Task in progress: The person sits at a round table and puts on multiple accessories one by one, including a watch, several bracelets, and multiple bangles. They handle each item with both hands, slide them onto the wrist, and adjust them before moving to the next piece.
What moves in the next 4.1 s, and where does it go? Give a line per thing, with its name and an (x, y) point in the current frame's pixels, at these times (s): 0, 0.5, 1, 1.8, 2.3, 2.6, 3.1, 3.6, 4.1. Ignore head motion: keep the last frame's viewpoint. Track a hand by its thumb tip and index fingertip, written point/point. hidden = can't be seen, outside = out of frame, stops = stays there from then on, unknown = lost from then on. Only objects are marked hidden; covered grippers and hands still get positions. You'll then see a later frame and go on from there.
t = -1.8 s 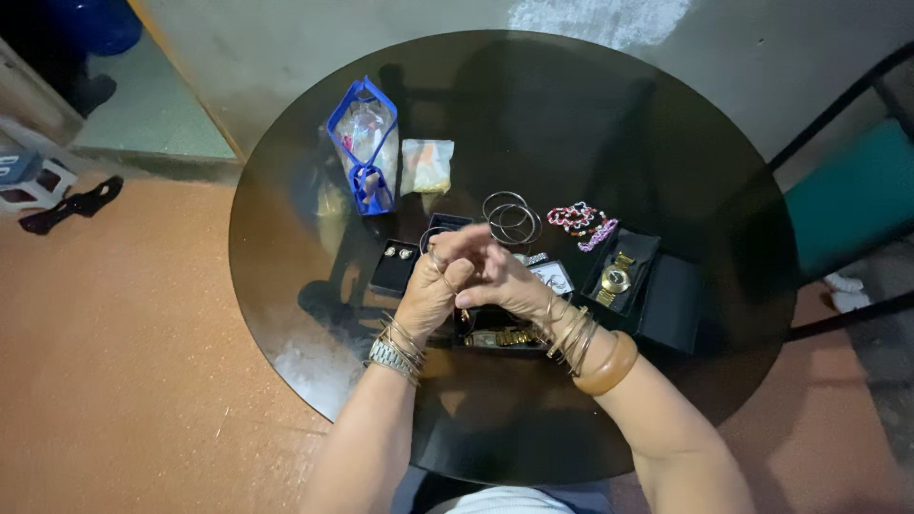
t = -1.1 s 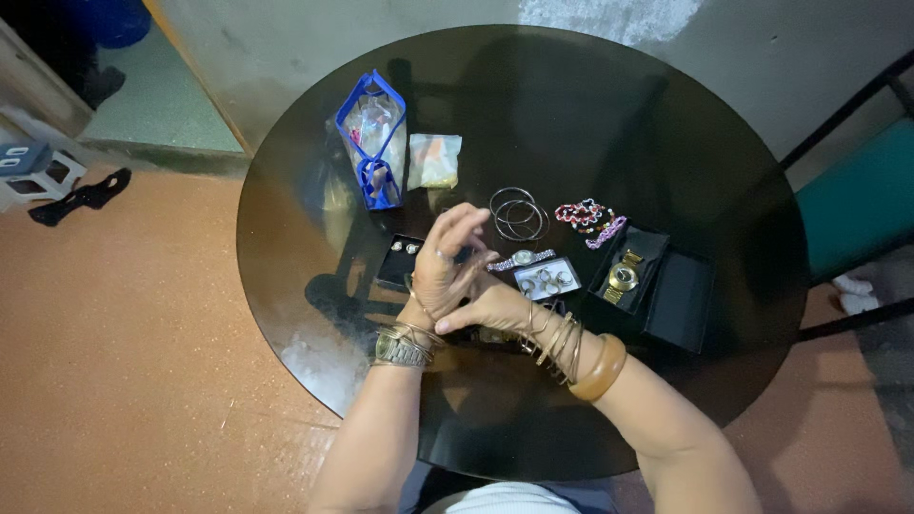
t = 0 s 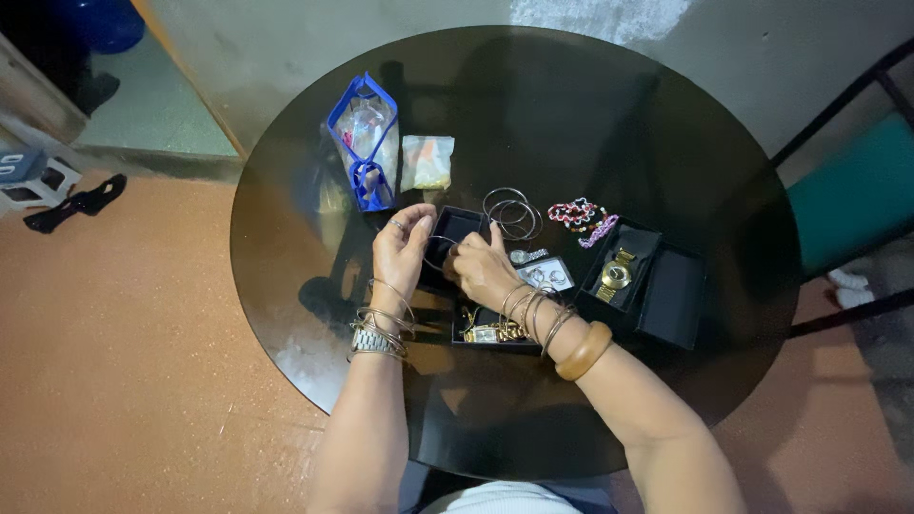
thin metal bangle: (444, 254) (476, 241) (473, 244) (448, 270) (429, 292) (418, 313) (397, 297) hidden hidden
left hand: (428, 220)/(431, 209) (443, 234)/(453, 232) (442, 229)/(453, 228) (477, 262)/(487, 261) (446, 251)/(433, 188) (481, 253)/(480, 203) (424, 228)/(416, 194) (441, 221)/(432, 187) (445, 229)/(443, 208)
right hand: (458, 273)/(456, 275) (504, 220)/(498, 217) (493, 270)/(467, 197) (459, 297)/(436, 249) (444, 307)/(435, 258) (439, 329)/(427, 268) (430, 313)/(409, 295) (516, 215)/(513, 211) (512, 230)/(515, 232)

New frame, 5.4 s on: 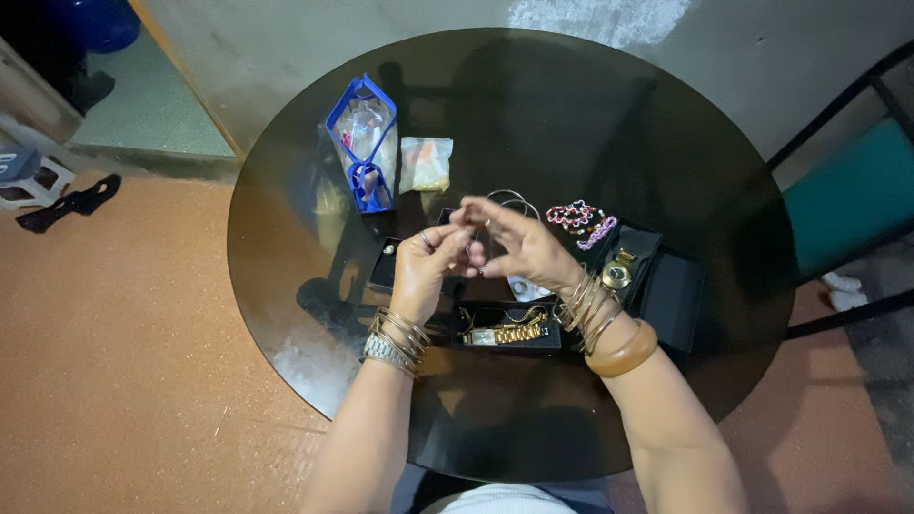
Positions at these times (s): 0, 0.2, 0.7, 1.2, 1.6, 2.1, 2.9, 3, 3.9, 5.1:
thin metal bangle: (477, 243) (479, 228) (452, 267) (425, 297) (405, 333) hidden hidden hidden hidden hidden
silver bangle: (517, 220) (517, 220) (517, 220) (517, 220) (517, 220) (515, 217) (488, 228) (489, 233) (466, 241) (406, 326)
left hand: (462, 234)/(472, 231) (458, 236)/(466, 228) (471, 253)/(481, 233) (461, 249)/(453, 199) (457, 235)/(424, 194) (416, 214)/(431, 199) (451, 229)/(455, 214) (454, 233)/(462, 228) (452, 228)/(460, 227) (450, 236)/(433, 186)
right hand: (484, 273)/(466, 201) (489, 251)/(477, 197) (452, 292)/(443, 245) (446, 308)/(427, 266) (433, 342)/(416, 280) (515, 243)/(519, 235) (514, 208)/(507, 214) (514, 206)/(507, 215) (489, 266)/(464, 195) (419, 345)/(404, 276)

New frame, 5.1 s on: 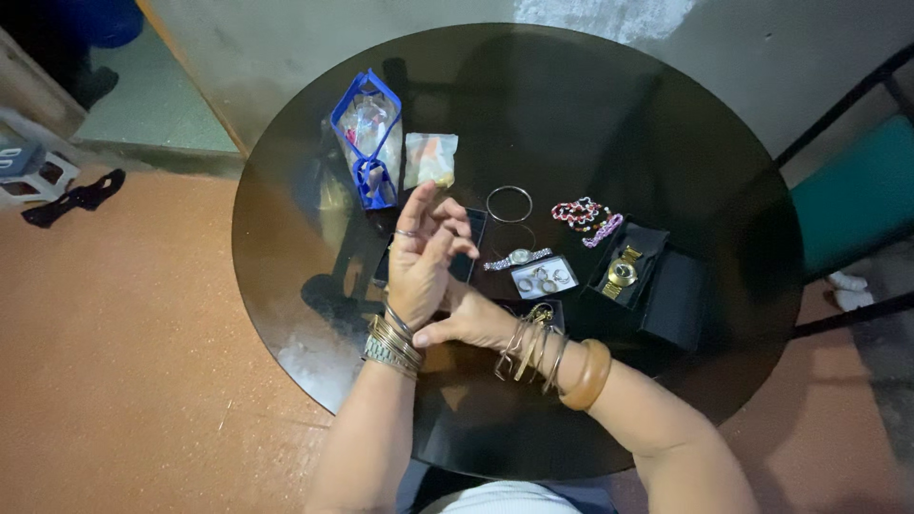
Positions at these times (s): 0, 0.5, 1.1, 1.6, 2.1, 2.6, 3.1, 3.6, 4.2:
silver bangle: (510, 204) (506, 203) (515, 198) (486, 224) (479, 238) (460, 254) (432, 279) (411, 318) hidden
left hand: (449, 232)/(432, 182) (389, 202)/(404, 186) (443, 218)/(442, 197) (455, 228)/(461, 228) (460, 234)/(467, 237) (475, 244)/(481, 242) (474, 250)/(436, 179) (473, 237)/(464, 198) (454, 220)/(431, 177)
right hand: (418, 341)/(403, 272) (523, 211)/(515, 204) (525, 202)/(524, 201) (514, 210)/(500, 193) (499, 280)/(466, 195) (468, 286)/(454, 231) (453, 306)/(432, 273) (436, 328)/(415, 290) (507, 198)/(500, 177)

